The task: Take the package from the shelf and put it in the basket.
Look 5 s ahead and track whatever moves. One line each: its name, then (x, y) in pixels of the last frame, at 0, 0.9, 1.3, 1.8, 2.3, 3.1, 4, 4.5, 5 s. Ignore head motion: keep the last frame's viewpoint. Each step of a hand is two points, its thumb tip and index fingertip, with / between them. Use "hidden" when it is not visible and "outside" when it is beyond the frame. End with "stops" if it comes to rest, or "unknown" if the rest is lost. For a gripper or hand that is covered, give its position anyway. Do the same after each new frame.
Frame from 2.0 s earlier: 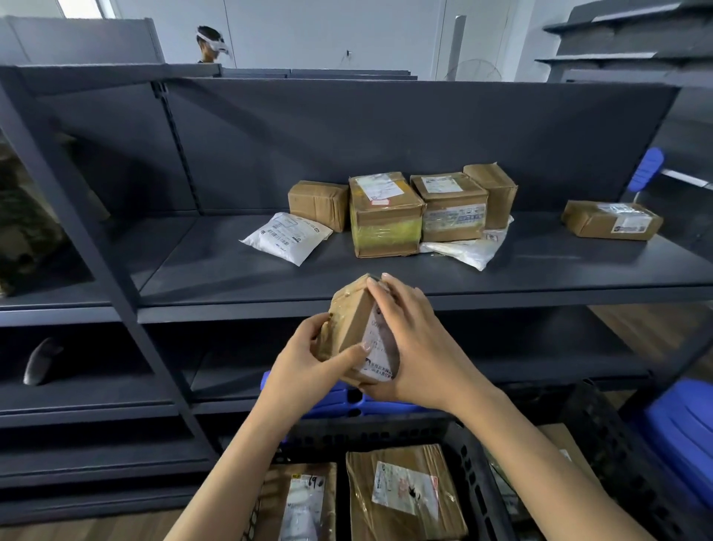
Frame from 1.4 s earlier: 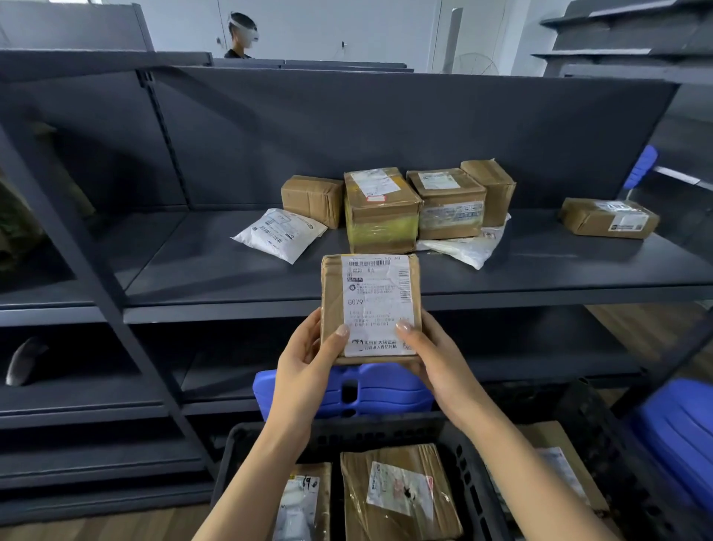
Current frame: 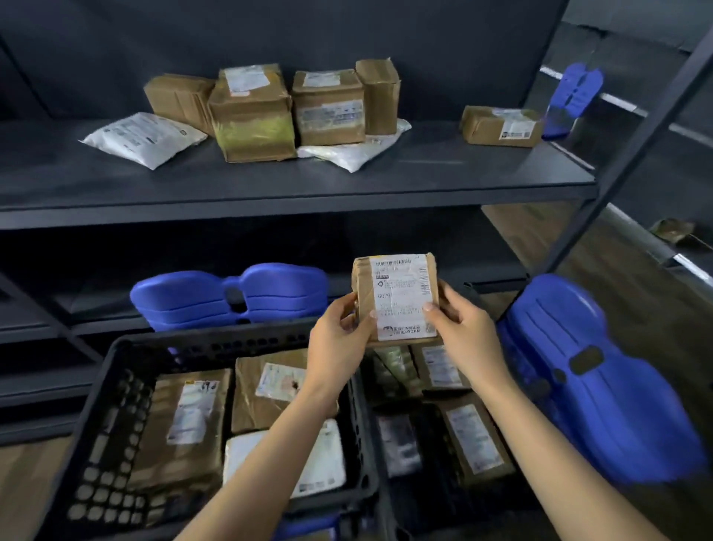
small cardboard box with large white label: (397, 298) (443, 421) (442, 457) (438, 479) (430, 483) stops
left hand: (371, 311)/(361, 292) (423, 430)/(403, 416) (425, 468)/(402, 455) (427, 484)/(395, 455) (417, 490)/(412, 479) (415, 494)/(395, 474) (419, 495)/(404, 449) (424, 473)/(402, 431) (372, 427)/(349, 392)
right hand: (427, 306)/(431, 278) (462, 419)/(459, 401) (461, 452)/(452, 437) (453, 480)/(447, 468) (442, 482)/(439, 465) (437, 495)/(437, 484) (438, 483)/(425, 445) (441, 468)/(430, 424) (406, 417)/(401, 377)

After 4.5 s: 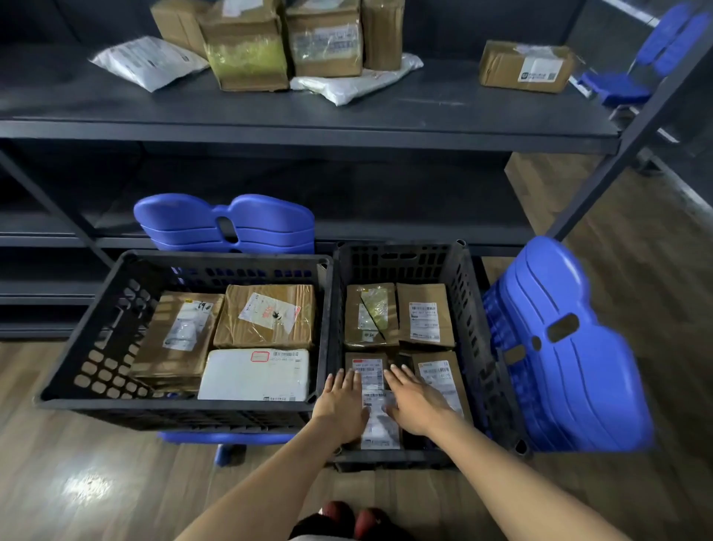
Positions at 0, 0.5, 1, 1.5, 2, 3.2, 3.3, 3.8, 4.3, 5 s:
cardboard box with yellow tape: (245, 43) (245, 43) (245, 43) (245, 43) (245, 43) (247, 34) (245, 34) (204, 26) (117, 65) (54, 158)
left hand: (365, 401)/(355, 364) (318, 351)/(306, 320) (176, 233)/(169, 214) (108, 123)/(98, 94) (129, 80)/(119, 76) (227, 17)/(229, 46) (221, 17)/(224, 43) (174, 23)/(184, 35) (72, 85)/(81, 62) outside/(21, 155)
right hand: (384, 401)/(385, 363) (353, 348)/(359, 314) (218, 235)/(235, 205) (161, 117)/(187, 92) (179, 62)/(203, 44) (260, 8)/(283, 5) (256, 10)/(280, 6) (219, 19)/(248, 5) (128, 82)/(132, 55) (69, 198)/(81, 155)

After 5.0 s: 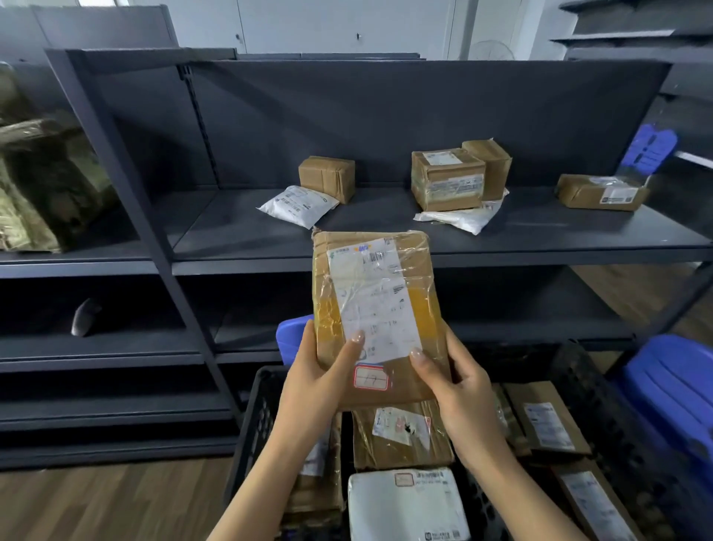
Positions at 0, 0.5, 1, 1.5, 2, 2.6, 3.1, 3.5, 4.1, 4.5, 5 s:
cardboard box with yellow tape: (377, 318) (346, 338) (331, 363) (334, 406) (313, 443) (304, 435) (303, 431) (301, 432) (295, 426) stops
left hand: (362, 336)/(353, 317) (328, 363)/(321, 350) (313, 384)/(300, 372) (314, 416)/(307, 421) (285, 439)/(280, 454) (277, 439)/(269, 437) (275, 433)/(267, 416) (289, 457)/(277, 428) (299, 424)/(288, 392) (346, 322)/(335, 291) (421, 228)/(404, 201)
right hand: (411, 355)/(416, 317) (384, 359)/(380, 331) (355, 380)/(347, 374) (355, 405)/(353, 405) (322, 440)/(327, 445) (306, 431)/(315, 432) (304, 429)/(309, 431) (305, 450)/(312, 414) (312, 423)/(322, 389) (374, 325)/(384, 295) (463, 222)/(468, 198)

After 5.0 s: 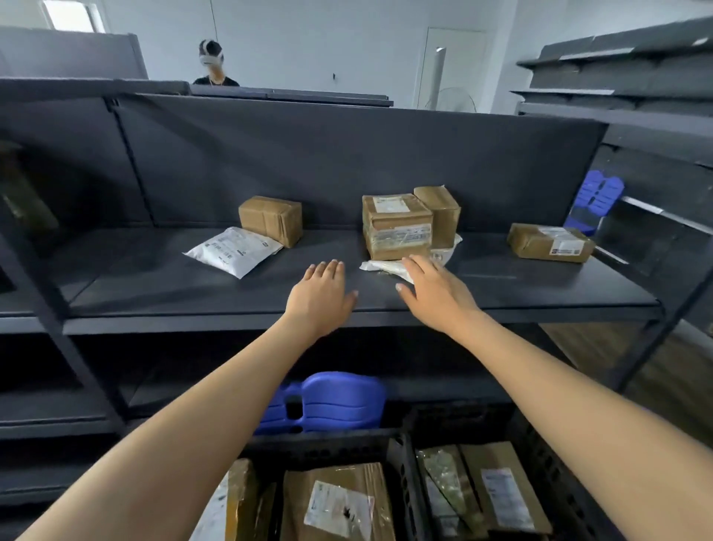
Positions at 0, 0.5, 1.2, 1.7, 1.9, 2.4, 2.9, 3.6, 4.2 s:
cardboard box with clear tape and two labels: (397, 225) (397, 225) (398, 226) (400, 224) (404, 240) (390, 331) (328, 430) (311, 488) (331, 463)
left hand: (353, 288)/(338, 256) (376, 238)/(363, 215) (384, 212)/(380, 229) (387, 219)/(389, 222) (391, 250)/(390, 242) (386, 386)/(356, 338) (307, 507)/(295, 453) outside/(256, 524) (290, 501)/(288, 477)
right hand: (400, 282)/(406, 254) (414, 228)/(422, 212) (417, 207)/(424, 230) (426, 222)/(430, 241) (437, 251)/(438, 245) (435, 352)/(425, 337) (376, 507)/(387, 441) outside/(347, 497) (354, 492)/(363, 472)

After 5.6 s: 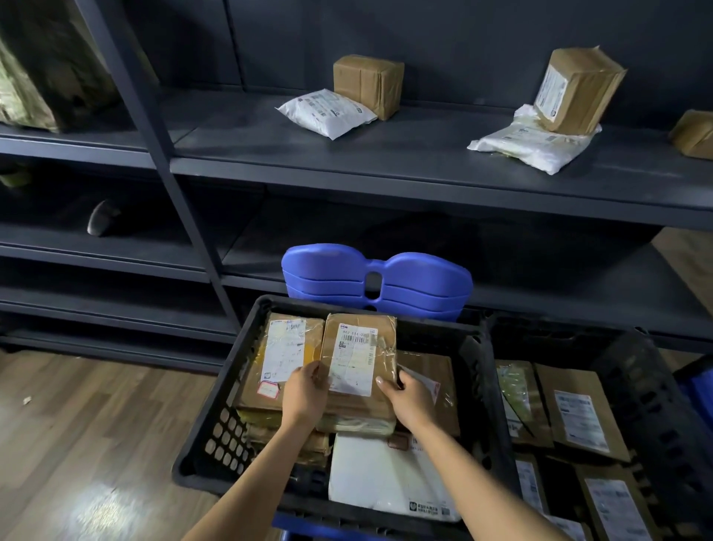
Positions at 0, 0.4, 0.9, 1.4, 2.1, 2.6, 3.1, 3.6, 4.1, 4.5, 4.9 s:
narrow cardboard box with blue-marked label: (577, 91) (577, 91) (577, 91) (577, 91) (577, 91) (577, 91) (577, 88) (598, 75) (682, 113) (701, 228) outside
left hand: (324, 375)/(322, 362) (362, 403)/(351, 366) (365, 392)/(351, 356) (411, 299)/(403, 266) (603, 139)/(572, 123) (597, 75)/(570, 85) (587, 61)/(566, 88) (605, 62)/(599, 75) (706, 121)/(693, 107) outside/(701, 217) outside/(687, 329)
right hand: (376, 378)/(379, 372) (367, 393)/(375, 355) (373, 391)/(383, 351) (468, 306)/(472, 272) (697, 125)/(697, 99) (649, 72)/(649, 63) (610, 58)/(599, 87) (627, 62)/(610, 72) outside outside outside

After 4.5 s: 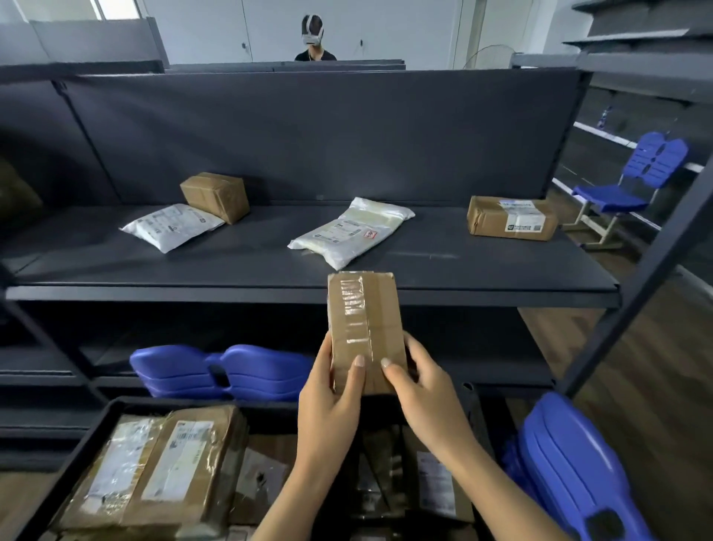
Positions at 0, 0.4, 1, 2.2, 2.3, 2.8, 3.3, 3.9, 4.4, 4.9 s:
narrow cardboard box with blue-marked label: (365, 331) (324, 428) (342, 442) (335, 479) (344, 480) (341, 492) (364, 462) (360, 422) (387, 448) (397, 449)
left hand: (364, 359)/(348, 327) (339, 477)/(311, 431) (295, 499)/(313, 448) outside/(289, 451) outside/(284, 448) (297, 488)/(305, 462) (310, 506)/(301, 440) (312, 495)/(300, 426) (327, 418)/(301, 363) (382, 487)/(353, 448)
right hand: (382, 358)/(378, 327) (348, 473)/(352, 415) (387, 498)/(377, 453) (359, 526)/(357, 449) (362, 522)/(364, 450) outside/(359, 446) (407, 468)/(389, 431) (458, 460)/(443, 414) (429, 489)/(420, 425) (433, 481)/(447, 440)

